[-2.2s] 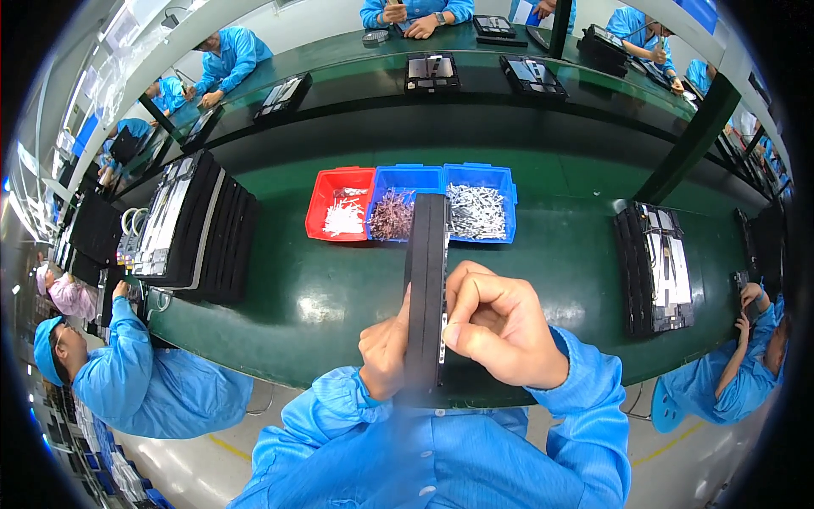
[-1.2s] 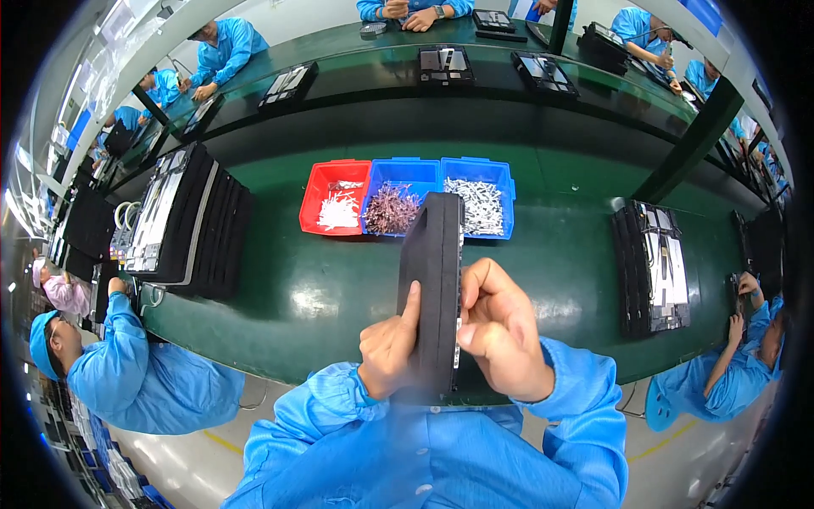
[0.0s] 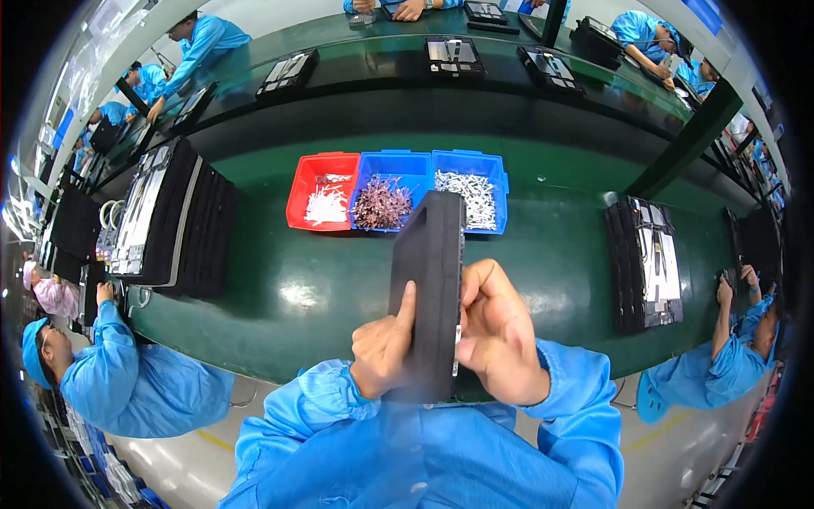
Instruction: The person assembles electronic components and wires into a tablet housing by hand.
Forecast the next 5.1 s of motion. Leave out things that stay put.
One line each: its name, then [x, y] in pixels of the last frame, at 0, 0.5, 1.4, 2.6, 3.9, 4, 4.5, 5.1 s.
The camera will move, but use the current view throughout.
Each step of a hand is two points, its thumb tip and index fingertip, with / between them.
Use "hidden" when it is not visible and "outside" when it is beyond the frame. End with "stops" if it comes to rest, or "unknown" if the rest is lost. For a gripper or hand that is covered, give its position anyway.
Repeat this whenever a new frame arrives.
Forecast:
black tablet housing: [430, 293] [369, 290] [433, 354] [526, 345] [671, 261] [668, 260] [670, 262] [657, 251]
left hand: [423, 325]/[412, 285] [388, 331]/[387, 319] [432, 306]/[440, 294] [463, 361]/[479, 324] [458, 335]/[469, 324] [457, 335]/[469, 324] [461, 334]/[472, 323] [460, 325]/[468, 318]
right hand: [453, 350]/[457, 296] [476, 333]/[492, 285] [444, 386]/[431, 375] [569, 348]/[576, 326] [691, 251]/[686, 243] [690, 253]/[686, 243] [689, 257]/[691, 244] [590, 232]/[589, 214]

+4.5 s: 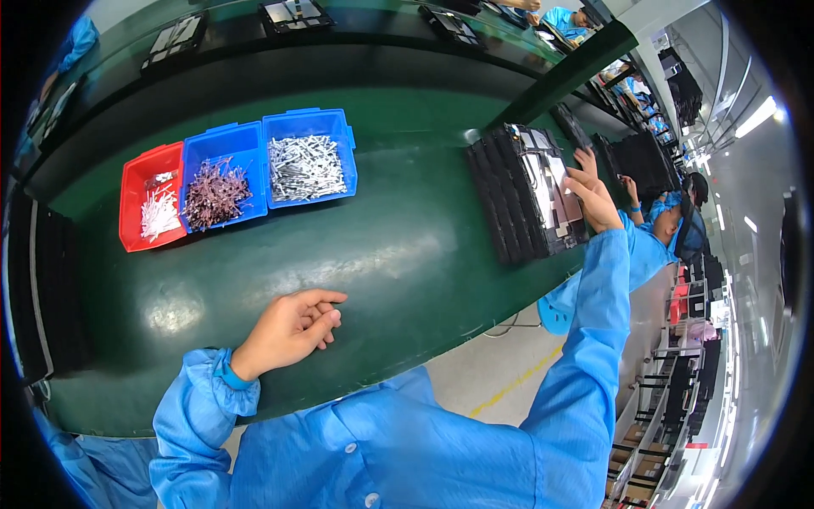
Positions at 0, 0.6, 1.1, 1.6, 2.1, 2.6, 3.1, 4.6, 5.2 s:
thin pinkish wire strip: hidden hidden hidden [200, 227] [188, 229] [194, 229] [284, 276] [290, 283] [294, 281]
left hand: [336, 317]/[344, 300] [331, 309]/[337, 297] [216, 244]/[205, 229] [201, 235]/[195, 225] [182, 235]/[180, 230] [186, 236]/[183, 227] [268, 281]/[273, 271] [285, 289]/[288, 275] [277, 285]/[277, 278]
right hand: [567, 181]/[566, 168] [453, 174]/[449, 155] [403, 158]/[399, 157] [403, 161]/[398, 159] [403, 163]/[399, 162] [404, 164]/[399, 163] [309, 271]/[304, 254] [296, 286]/[300, 282] [308, 282]/[312, 279]

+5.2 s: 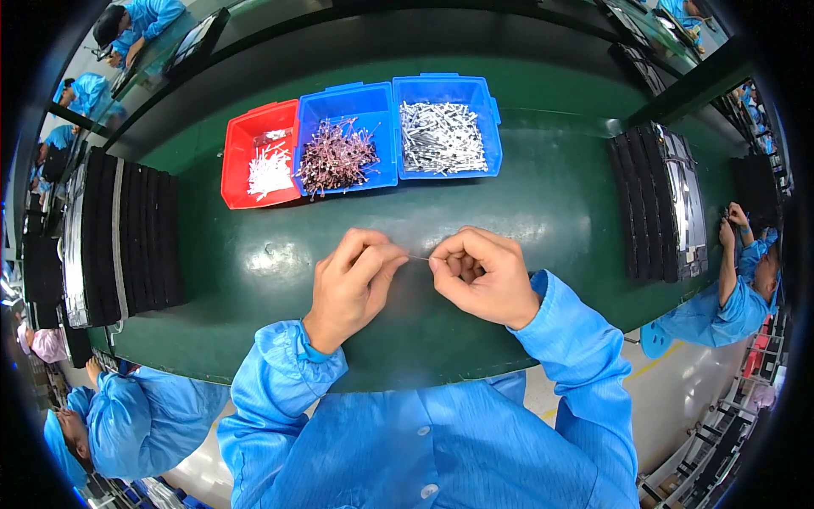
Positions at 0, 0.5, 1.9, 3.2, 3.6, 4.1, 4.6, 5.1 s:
black tablet housing: [639, 70] [639, 70] [631, 71] [533, 283] [516, 292] [442, 313] stops
thin pinkish wire strip: [418, 258] [398, 241] [425, 244] [451, 268] [495, 286] [403, 312] [390, 301] [388, 280]
left hand: [399, 260]/[401, 253] [375, 242]/[374, 240] [401, 251]/[396, 247] [426, 273]/[425, 268] [473, 294]/[471, 286] [376, 316]/[376, 307] [375, 305]/[373, 297] [370, 282]/[369, 277]
right hand: [434, 262]/[440, 260] [505, 176]/[507, 176] [626, 88]/[649, 113] [512, 360]/[476, 375] [569, 274]/[581, 248] [474, 291]/[486, 259] [410, 308]/[406, 299] [414, 286]/[411, 280]

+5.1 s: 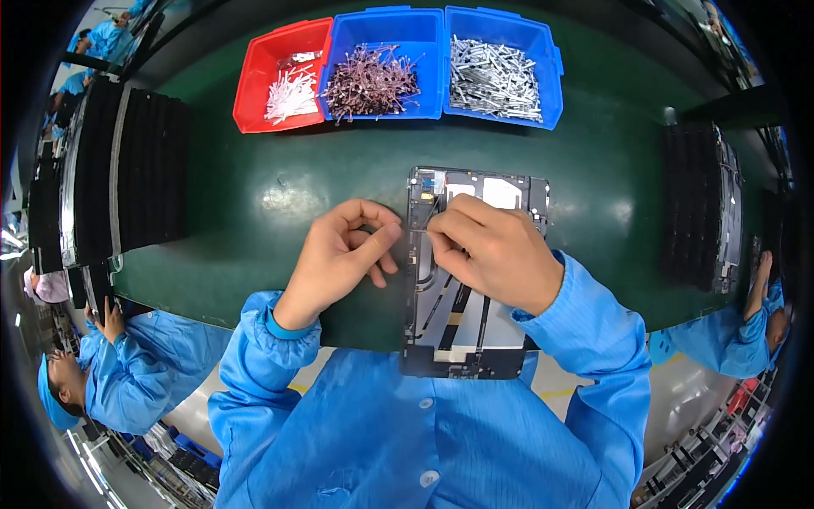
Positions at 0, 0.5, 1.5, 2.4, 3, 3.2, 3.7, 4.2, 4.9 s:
small silver-white strip: hidden hidden hidden hidden hidden hidden [481, 113] [436, 195] [483, 184]
left hand: [396, 230]/[394, 225] [400, 233]/[394, 230] [398, 235]/[393, 231] [417, 227]/[407, 218] [425, 224]/[416, 217] [421, 213]/[412, 208] [416, 194]/[412, 192] [417, 196]/[417, 198] [281, 122]/[295, 122]
right hand: [445, 241]/[443, 233] [439, 247]/[443, 238] [435, 249]/[445, 238] [452, 222]/[458, 218] [494, 98]/[497, 96] [495, 89]/[497, 86] [490, 109]/[491, 105] [451, 199]/[447, 184] [485, 195]/[487, 189]

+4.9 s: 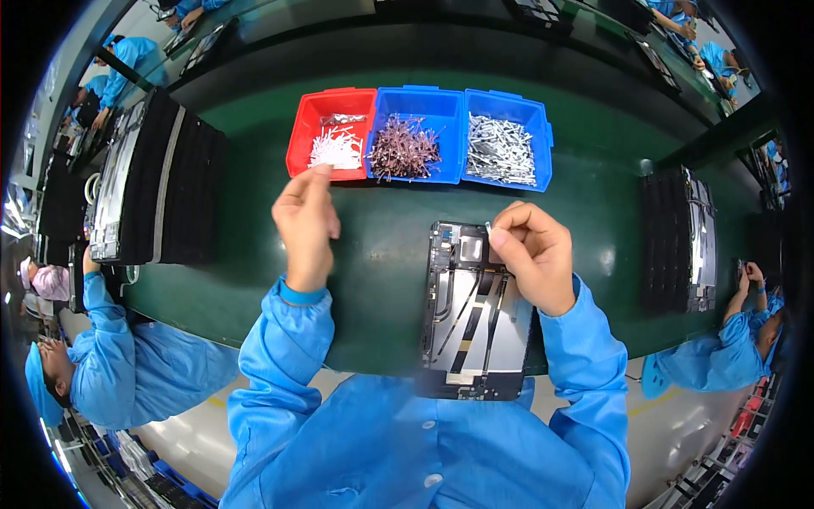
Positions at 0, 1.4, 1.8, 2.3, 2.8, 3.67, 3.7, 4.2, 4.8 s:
black tablet housing: [477, 312] [421, 249] [419, 251] [419, 242] [420, 241] [426, 248] [428, 249] [440, 259] [452, 259]
small silver-white strip: [490, 232] [555, 310] [478, 348] [476, 337] [474, 340] [476, 339] [476, 339] [481, 345] [495, 345]
left hand: [329, 171]/[338, 173] [437, 307]/[432, 293] [432, 297]/[430, 272] [429, 298]/[423, 264] [438, 307]/[424, 287] [443, 307]/[426, 282] [438, 301]/[424, 270] [441, 307]/[428, 286] [443, 299]/[430, 269]
right hand: [491, 240]/[493, 236] [568, 304]/[567, 296] [489, 344]/[492, 343] [485, 337]/[491, 333] [482, 339]/[489, 335] [485, 338]/[493, 340] [485, 338]/[493, 340] [487, 343]/[496, 341] [502, 327]/[508, 309]

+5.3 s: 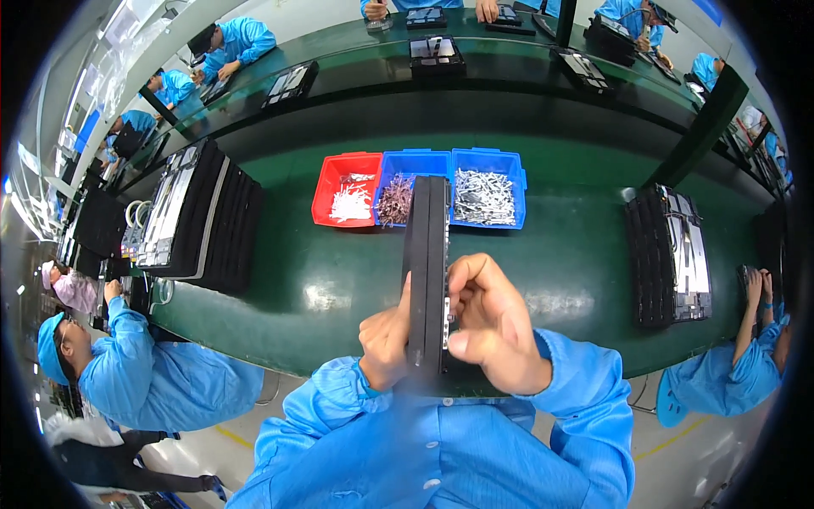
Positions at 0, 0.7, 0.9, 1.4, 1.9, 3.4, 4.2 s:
black tablet housing: [427, 277] [438, 279] [433, 275] [413, 287] [452, 339] [651, 295] [698, 254]
left hand: [433, 317]/[414, 275] [436, 320]/[421, 277] [431, 317]/[418, 275] [411, 337]/[411, 303] [443, 305]/[442, 282] [486, 321]/[489, 308] [485, 315]/[490, 312]
right hand: [455, 340]/[455, 285] [459, 331]/[456, 273] [454, 353]/[457, 277] [532, 286]/[522, 256] [475, 363]/[453, 359] [688, 292]/[691, 269] [715, 234]/[709, 230]

